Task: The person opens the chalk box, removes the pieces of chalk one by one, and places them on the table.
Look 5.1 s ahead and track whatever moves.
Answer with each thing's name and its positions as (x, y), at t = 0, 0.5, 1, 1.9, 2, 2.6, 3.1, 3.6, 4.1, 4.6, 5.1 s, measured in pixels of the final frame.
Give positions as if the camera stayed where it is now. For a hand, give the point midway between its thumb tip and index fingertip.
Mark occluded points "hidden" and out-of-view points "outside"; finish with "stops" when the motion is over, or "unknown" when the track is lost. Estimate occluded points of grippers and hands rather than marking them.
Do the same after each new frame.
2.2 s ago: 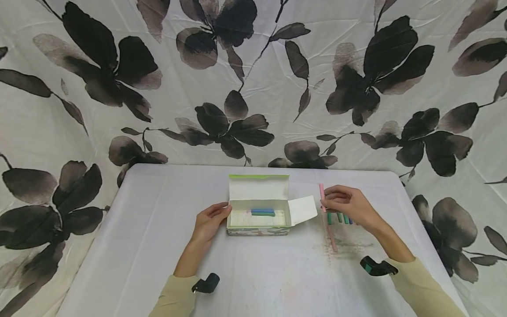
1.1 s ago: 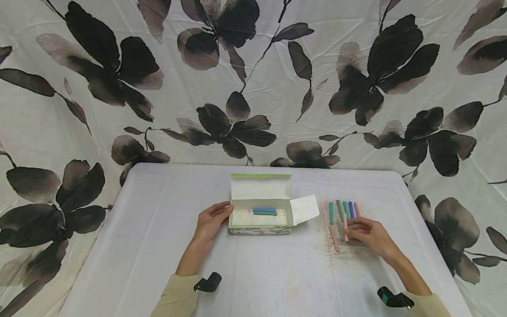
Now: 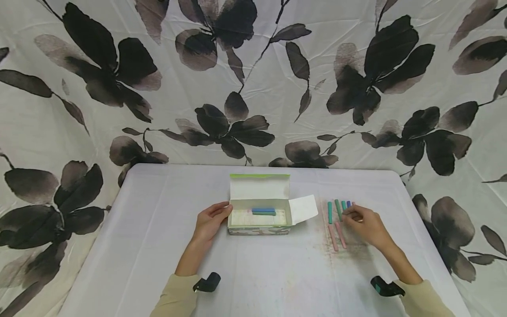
green chalk stick: (264, 213) (264, 213) (264, 213) (264, 213) (264, 213) (264, 213) (262, 214) (261, 222) (263, 219) (273, 211) (285, 201)
right hand: (334, 215) (326, 198) (307, 190) (271, 200) (269, 202) (258, 214) (259, 216) (256, 220) (256, 219) (261, 210) (276, 200)

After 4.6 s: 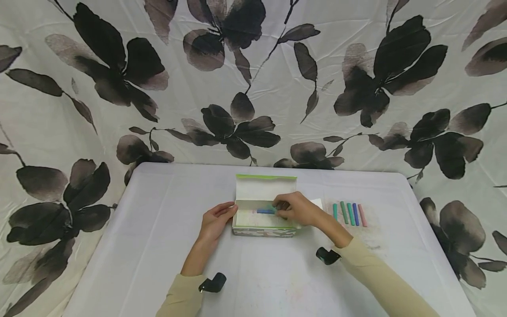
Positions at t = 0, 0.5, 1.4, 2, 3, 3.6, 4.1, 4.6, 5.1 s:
green chalk stick: (278, 212) (291, 203) (329, 198) (348, 213) (354, 237) stops
right hand: (266, 210) (281, 201) (320, 195) (340, 208) (345, 233) (344, 214) (330, 202) (307, 197) (282, 202)

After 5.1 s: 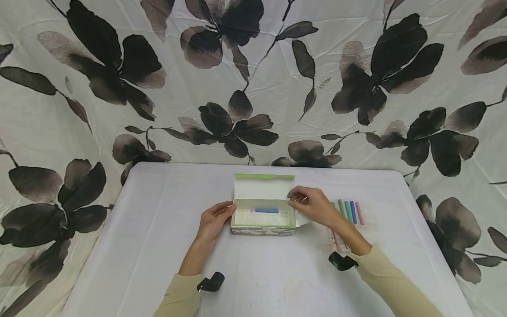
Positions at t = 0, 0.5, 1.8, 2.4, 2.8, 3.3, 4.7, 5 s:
light blue chalk stick: (267, 210) (267, 210) (260, 212) (260, 212) (260, 213) (273, 211) (324, 202) (336, 206)
right hand: (281, 200) (264, 209) (259, 214) (258, 213) (260, 212) (265, 211) (315, 197) (328, 202)

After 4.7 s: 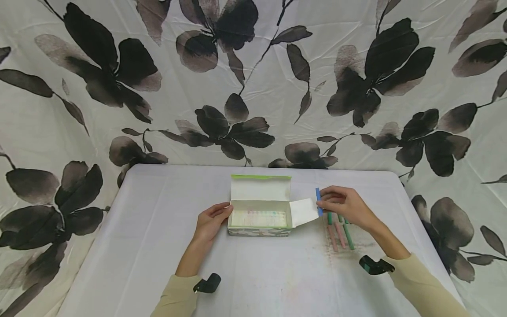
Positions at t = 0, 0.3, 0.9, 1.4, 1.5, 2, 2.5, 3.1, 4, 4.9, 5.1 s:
light blue chalk stick: (319, 203) (332, 206) (349, 223) (356, 237) stops
right hand: (311, 198) (324, 203) (341, 217) (346, 233) (345, 234) (342, 219) (333, 201) (309, 192) (268, 200) (248, 222) (246, 223)

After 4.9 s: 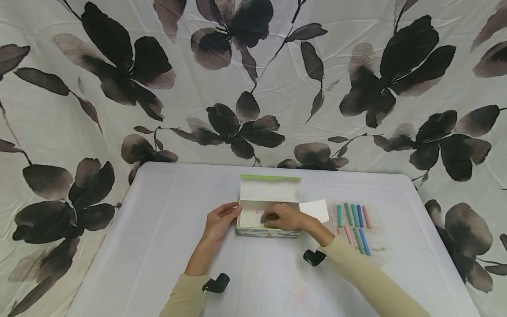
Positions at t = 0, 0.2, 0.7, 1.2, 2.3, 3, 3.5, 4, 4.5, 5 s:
dark blue chalk stick: hidden hidden hidden hidden (271, 218) (291, 212) (317, 213) (344, 215) (363, 218) (375, 234)
right hand: (256, 222) (255, 223) (255, 227) (257, 226) (261, 206) (281, 196) (307, 196) (335, 200) (352, 203) (360, 216)

